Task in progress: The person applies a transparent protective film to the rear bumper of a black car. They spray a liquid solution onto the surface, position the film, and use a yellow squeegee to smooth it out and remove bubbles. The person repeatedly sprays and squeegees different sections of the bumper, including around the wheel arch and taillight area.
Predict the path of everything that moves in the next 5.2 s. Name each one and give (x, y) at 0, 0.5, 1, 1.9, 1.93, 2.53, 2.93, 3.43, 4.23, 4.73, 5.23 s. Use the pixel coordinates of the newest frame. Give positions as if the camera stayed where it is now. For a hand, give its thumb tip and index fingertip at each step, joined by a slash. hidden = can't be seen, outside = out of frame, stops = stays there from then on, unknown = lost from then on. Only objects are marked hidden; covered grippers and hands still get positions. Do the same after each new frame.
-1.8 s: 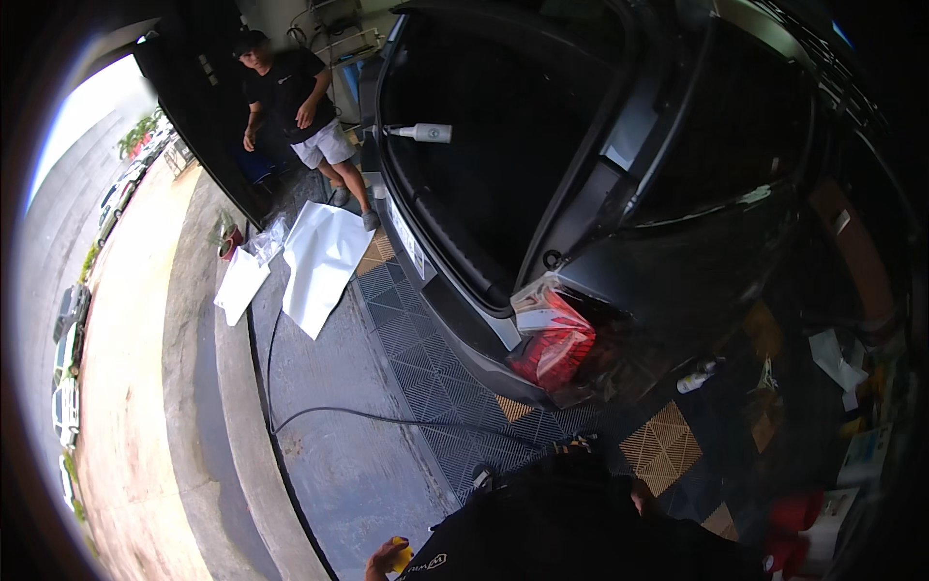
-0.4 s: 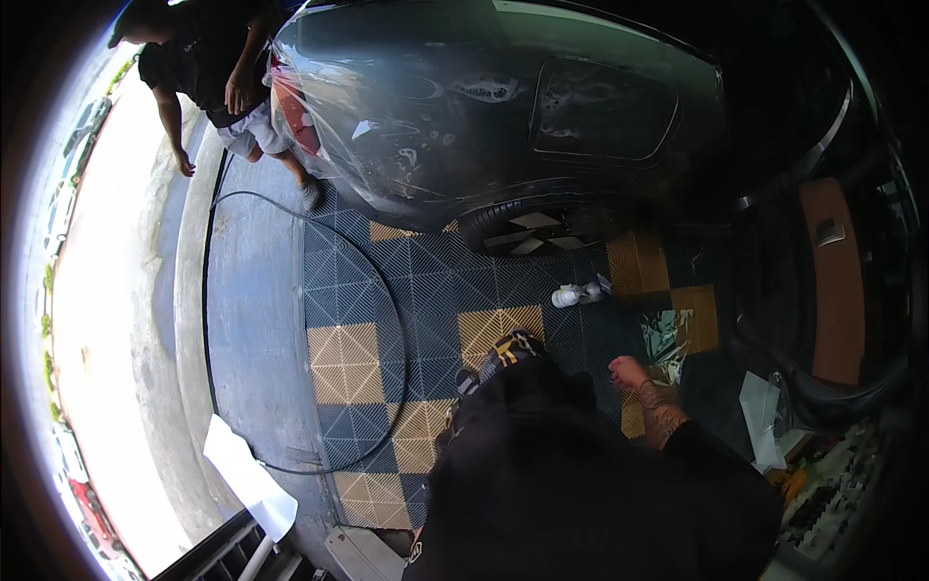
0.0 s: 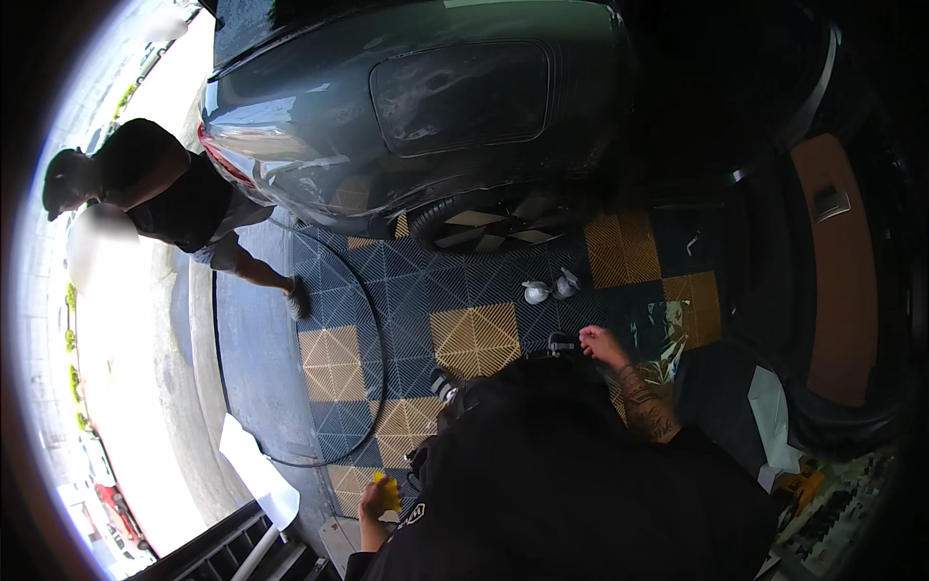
yellow squeegee: (386, 491) (455, 475) (470, 485) (485, 468) (489, 468) (522, 462) (464, 441) (534, 463) (597, 473) (548, 478) (590, 484)
left hand: (386, 476)/(389, 479) (457, 462)/(460, 469) (474, 471)/(477, 477) (480, 456)/(484, 456) (482, 455)/(487, 455) (518, 454)/(521, 455) (461, 429)/(462, 429) (531, 449)/(530, 450) (599, 462)/(592, 464) (545, 460)/(539, 459) (585, 467)/(580, 469)
right hand: (581, 338)/(579, 339) (669, 377)/(668, 382) (593, 187)/(588, 146) (513, 227)/(497, 211) (512, 241)/(496, 231) (673, 308)/(673, 316) (655, 287)/(650, 283) (677, 294)/(671, 294) (681, 279)/(678, 282) stops

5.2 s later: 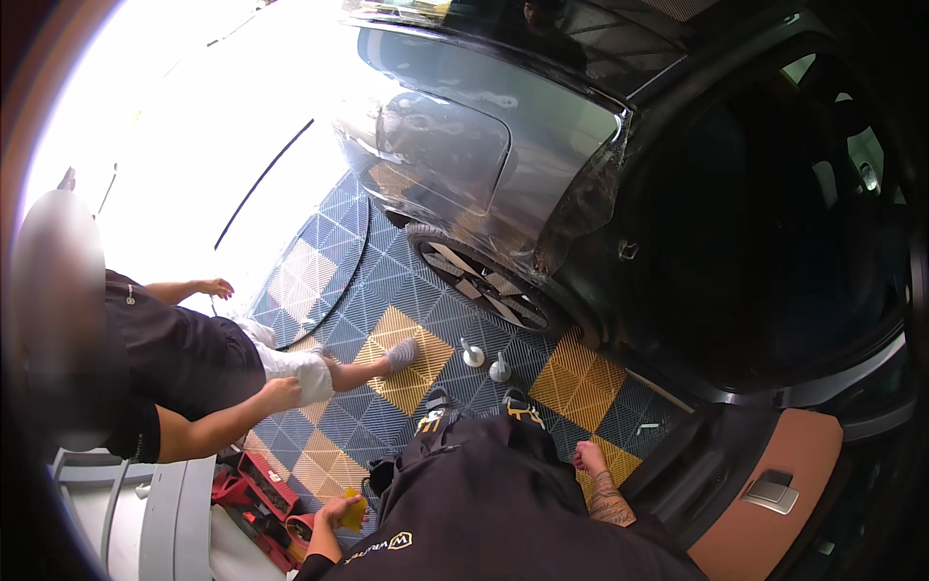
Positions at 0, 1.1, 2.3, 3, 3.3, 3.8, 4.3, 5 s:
yellow squeegee: (353, 510) (375, 525) (382, 513) (375, 510) (373, 508) (367, 508) (368, 509) (382, 523)
left hand: (358, 495)/(359, 495) (378, 510)/(379, 514) (386, 498)/(388, 497) (378, 494)/(382, 494) (375, 495)/(378, 496) (374, 500)/(373, 502) (376, 498)/(374, 501) (393, 514)/(391, 516)
right hand: (577, 446)/(573, 445) (599, 425)/(594, 426) (611, 414)/(608, 413) (597, 414)/(593, 413) (590, 412)/(587, 413) (586, 386)/(582, 387) (576, 412)/(573, 416) (599, 237)/(585, 224)

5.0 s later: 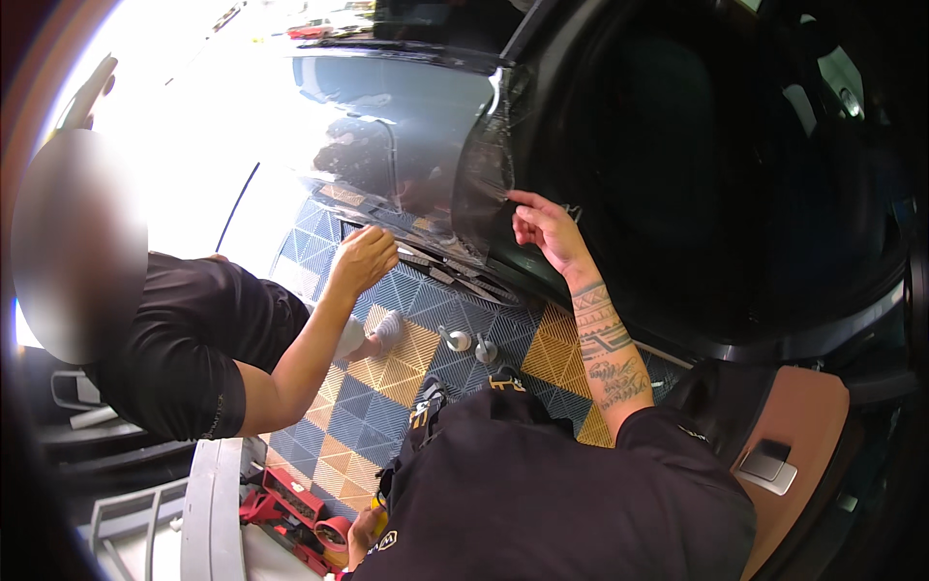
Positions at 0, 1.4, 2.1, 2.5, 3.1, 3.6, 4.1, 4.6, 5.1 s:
yellow squeegee: (379, 514) (282, 387) (317, 445) (333, 130) (323, 180) (372, 252) (490, 291) stops
transparent protective film: (399, 160) (399, 160) (399, 160) (399, 160) (399, 160) (399, 160) (460, 216) (459, 224) (463, 224)
left hand: (388, 505)/(388, 507) (287, 390)/(292, 386) (321, 447)/(325, 441) (331, 140)/(344, 120) (327, 185)/(321, 170) (375, 248)/(373, 218) (473, 258)/(486, 262) (466, 260)/(474, 260) (478, 256)/(484, 257)
right hand: (521, 210)/(508, 199) (507, 352)/(503, 352) (512, 208)/(505, 203) (568, 388)/(564, 389) (579, 427)/(577, 432) (471, 262)/(478, 250) (501, 256)/(505, 250) (489, 254)/(485, 248) (493, 252)/(491, 248)

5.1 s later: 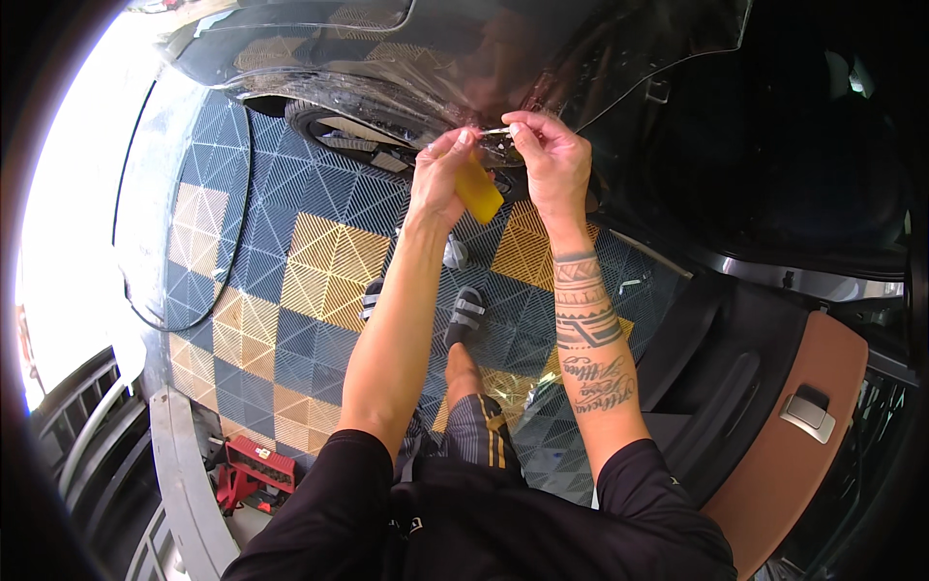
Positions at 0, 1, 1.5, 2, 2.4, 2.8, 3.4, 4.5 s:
yellow squeegee: (478, 189) (482, 191) (302, 97) (455, 90) (505, 151) (505, 196) (515, 219) (476, 203)
transparent protective film: (464, 65) (469, 56) (466, 59) (466, 27) (476, 53) (483, 46) (483, 46) outside
left hand: (468, 133)/(477, 136) (478, 132)/(482, 135) (318, 111)/(297, 73) (479, 102)/(485, 64) (526, 161)/(540, 135) (497, 197)/(530, 173) (490, 211)/(519, 206) (604, 222)/(618, 203)
right hand: (512, 128)/(507, 120) (510, 132)/(517, 134) (506, 137)/(515, 140) (503, 138)/(508, 137) (536, 152)/(535, 137) (604, 240)/(605, 231) (599, 255)/(599, 254) (473, 195)/(487, 190)

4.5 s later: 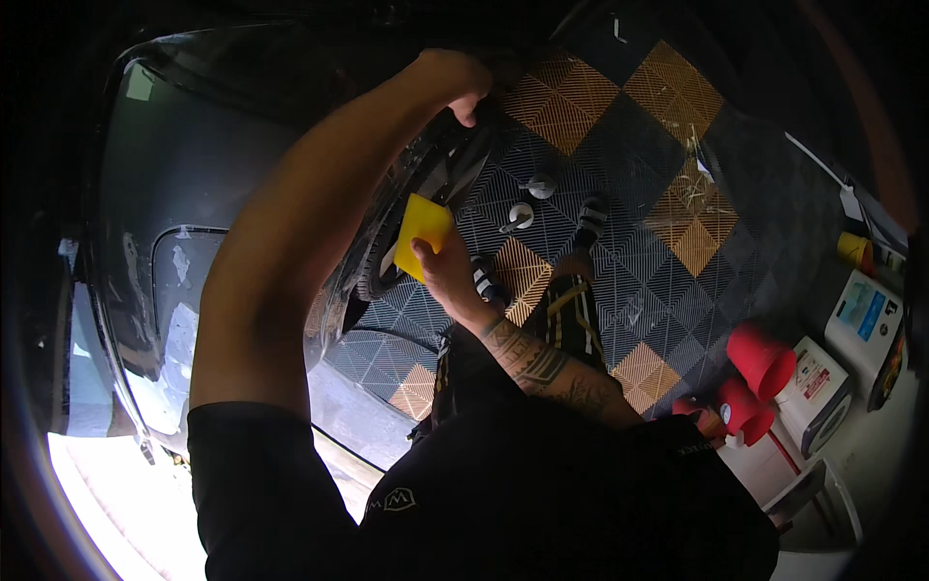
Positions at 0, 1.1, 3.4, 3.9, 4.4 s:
yellow squeegee: (422, 237) (406, 187) (470, 233) (424, 182) (429, 207)
spray bottle with grey trigger head: (540, 187) (540, 187) (543, 193) (520, 138) (473, 160)
transparent protective film: (196, 232) (298, 189) (308, 198) (276, 220) (281, 248)
left hand: (467, 124)/(458, 101) (410, 129)/(453, 101) (436, 195)/(441, 197) (399, 175)/(397, 185) (400, 209)/(391, 212)
right hand: (412, 242)/(418, 223) (401, 181)/(402, 173) (547, 208)/(541, 202) (516, 144)/(475, 126) (439, 149)/(419, 168)

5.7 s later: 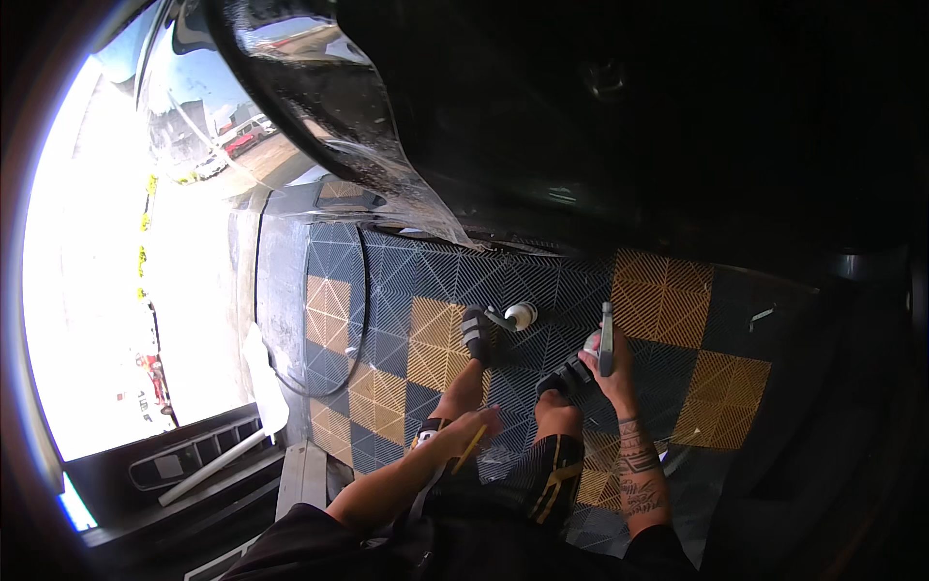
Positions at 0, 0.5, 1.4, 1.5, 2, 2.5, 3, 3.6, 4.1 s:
yellow squeegee: (470, 446) (547, 401) (388, 200) (425, 203) (461, 218) (474, 210) (424, 195) (414, 238) (360, 233)
spray bottle with grey trigger head: (601, 346) (624, 370) (615, 380) stops
transparent protective film: (298, 123) (298, 123) (375, 97) (378, 100) (384, 117) (382, 127) (368, 121) (350, 134) (350, 134)
left hand: (495, 403)/(492, 428) (556, 376)/(556, 377) (491, 204)/(508, 194) (500, 205)/(510, 197) (499, 183)/(573, 223) (495, 172)/(552, 197) (519, 163)/(546, 175) (601, 253)/(649, 259) (226, 330)/(226, 328)
right hand: (583, 363)/(598, 336) (609, 373)/(614, 364) (368, 204)/(396, 209) (400, 202)/(425, 207) (469, 215)/(479, 211) (480, 202)/(481, 198) (407, 215)/(433, 195) (411, 232)/(425, 235) (367, 220)/(391, 210)

